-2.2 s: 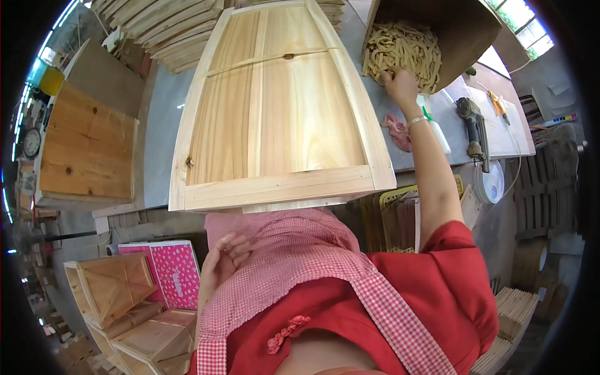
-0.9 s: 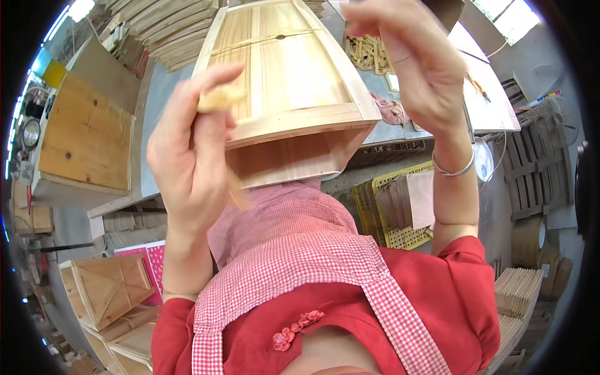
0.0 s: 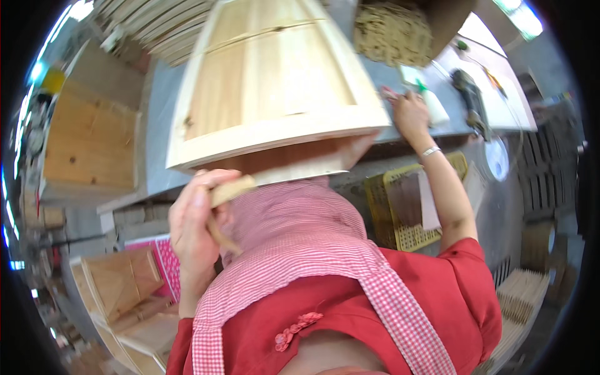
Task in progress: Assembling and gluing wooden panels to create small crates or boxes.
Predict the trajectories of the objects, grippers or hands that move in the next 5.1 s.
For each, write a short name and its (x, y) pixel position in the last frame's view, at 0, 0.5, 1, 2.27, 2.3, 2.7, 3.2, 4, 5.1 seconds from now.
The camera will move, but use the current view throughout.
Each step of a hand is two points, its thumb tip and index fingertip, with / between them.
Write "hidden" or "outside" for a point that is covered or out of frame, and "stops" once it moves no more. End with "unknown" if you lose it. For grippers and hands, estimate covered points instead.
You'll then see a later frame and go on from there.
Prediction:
wooden crate: (277, 94) (277, 94) (277, 94) (277, 94) (277, 94) (280, 82) (296, 62) (223, 40) (242, 16)
tan rubber band: (225, 195) (283, 203) (268, 241) (269, 142) stops
tan rubber band: (262, 33) (262, 33) (262, 33) (262, 33) (262, 33) (262, 33) (262, 33) (262, 33) (245, 123)
pink rag: (390, 96) (396, 101) (402, 106) stops
left hand: (202, 188)/(231, 175) (262, 208)/(268, 188) (242, 243)/(239, 227) (198, 192)/(199, 175) (185, 179)/(182, 162) (214, 28)/(221, 45) (271, 24)/(263, 29) (119, 34)/(132, 44) unknown
right hand: (397, 102)/(402, 103) (410, 155)/(412, 129) (302, 256)/(307, 250) (395, 137)/(393, 129) (400, 113)/(398, 104) (325, 1)/(330, 15) (344, 6)/(344, 18) (338, 11)/outside (317, 46)/(314, 60)

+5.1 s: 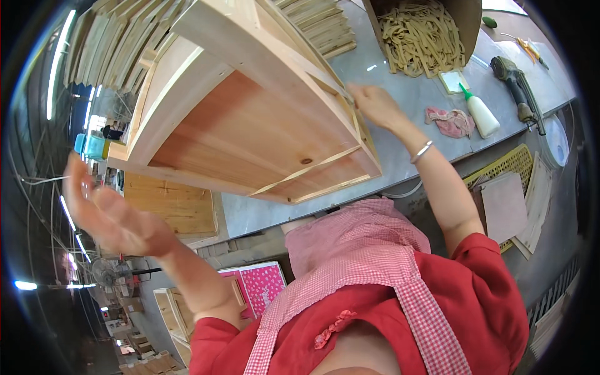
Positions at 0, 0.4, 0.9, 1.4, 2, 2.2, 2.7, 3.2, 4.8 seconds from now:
wooden crate: (253, 117) (275, 109) (263, 134) (218, 163) (286, 124) (264, 118) (265, 127) (270, 140) (192, 118)
tan rubber band: (305, 171) (305, 175) (302, 170) (302, 170) (302, 170) (300, 169) (291, 178) (257, 201) hidden
left hand: (109, 184)/(83, 155) (241, 20)/outside (255, 12)/outside (108, 159)/(107, 153) (126, 150)/(130, 133) (228, 113)/(242, 123) (237, 139)/(243, 152) (210, 155)/(222, 157) (104, 207)/(129, 191)
right hand: (348, 85)/(351, 96) (346, 81)/(349, 91) (380, 118)/(384, 138) outside outside outside outside outside unknown

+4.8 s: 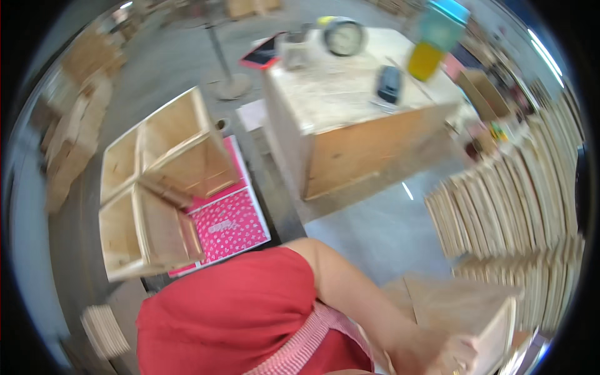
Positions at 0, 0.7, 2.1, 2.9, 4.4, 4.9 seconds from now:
wooden crate: (455, 319) (452, 334) (429, 291) (410, 284) (457, 334) (457, 334)
tan rubber band: hidden hidden hidden hidden (529, 306) (468, 360)
left hand: outside (434, 366)/(447, 367) (522, 248)/(508, 266) (514, 226)/(496, 241) (509, 266)/(510, 258) (412, 369)/(441, 332)

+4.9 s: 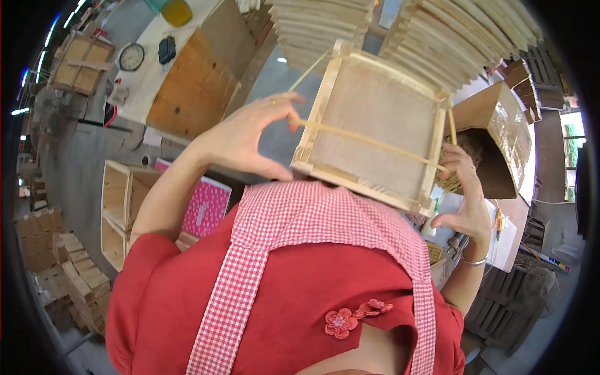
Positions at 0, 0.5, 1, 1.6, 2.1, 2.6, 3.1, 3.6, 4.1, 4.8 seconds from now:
tan rubber band: (370, 142) (358, 190) (361, 189) (356, 183) (356, 182) (356, 181) (364, 182) (359, 180) (350, 177) (348, 181)
pink rag: (413, 213) (413, 213) (413, 213) (413, 213) (413, 213) (413, 213) (413, 213) (413, 213) (413, 213) (409, 200)
left hand: (285, 180)/(288, 137) (298, 168)/(274, 159) (299, 165)/(293, 141) (299, 167)/(271, 159) (303, 171)/(291, 156) (299, 149)/(299, 139) (306, 187)/(311, 150) (306, 195)/(311, 153) (275, 162)/(271, 91) (230, 119)/(237, 79)
right hand: (425, 223)/(448, 180) (419, 208)/(437, 225) (421, 200)/(434, 198) (425, 197)/(430, 192) (429, 197)/(433, 185) (430, 195)/(435, 181) (434, 194)/(438, 179) (434, 195)/(438, 180) (436, 186)/(433, 176) (415, 196)/(421, 191)

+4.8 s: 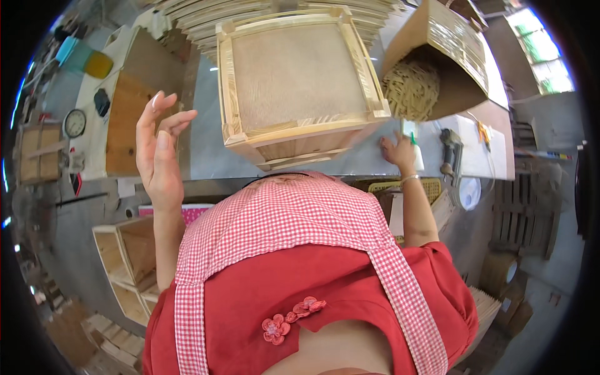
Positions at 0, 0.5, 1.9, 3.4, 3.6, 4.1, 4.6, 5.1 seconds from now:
wooden crate: (300, 89) (300, 89) (301, 100) (282, 116) (280, 112) (285, 101) (281, 99) (290, 105)
pink rag: (386, 147) (461, 102) (392, 148) stops
left hand: (162, 132)/(158, 95) (438, 89)/(435, 72) (228, 52)/(236, 41) (236, 72)/(241, 60) (241, 68)/(240, 45) (223, 61)/(232, 41) (201, 98)/(221, 96) (205, 86)/(250, 95)
right hand: (391, 141)/(395, 134) (474, 117)/(479, 104) (395, 35)/(379, 28) (373, 54)/(360, 51) (381, 55)/(371, 49) (372, 55)/(363, 44) (357, 87)/(348, 89) (353, 131)/(345, 124)

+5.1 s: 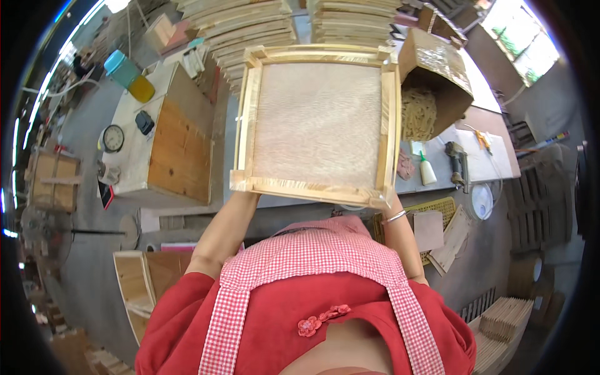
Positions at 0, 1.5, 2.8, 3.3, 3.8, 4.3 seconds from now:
wooden crate: (319, 127) (311, 105) (321, 108) (325, 111) (334, 101) (334, 101)
pink rag: (405, 166) (405, 166) (405, 166) (405, 166) (402, 162) (400, 153)
left hand: (249, 111)/(284, 122) (317, 122)/(316, 81) (364, 152)/(381, 121) (360, 151)/(383, 121) (391, 181)/(417, 141) (411, 145)/(403, 149)
right hand: (370, 147)/(362, 145) (371, 109)/(361, 122) (358, 172)/(375, 139) (353, 180)/(373, 149) (397, 166)/(406, 153) (408, 157)/(408, 155)

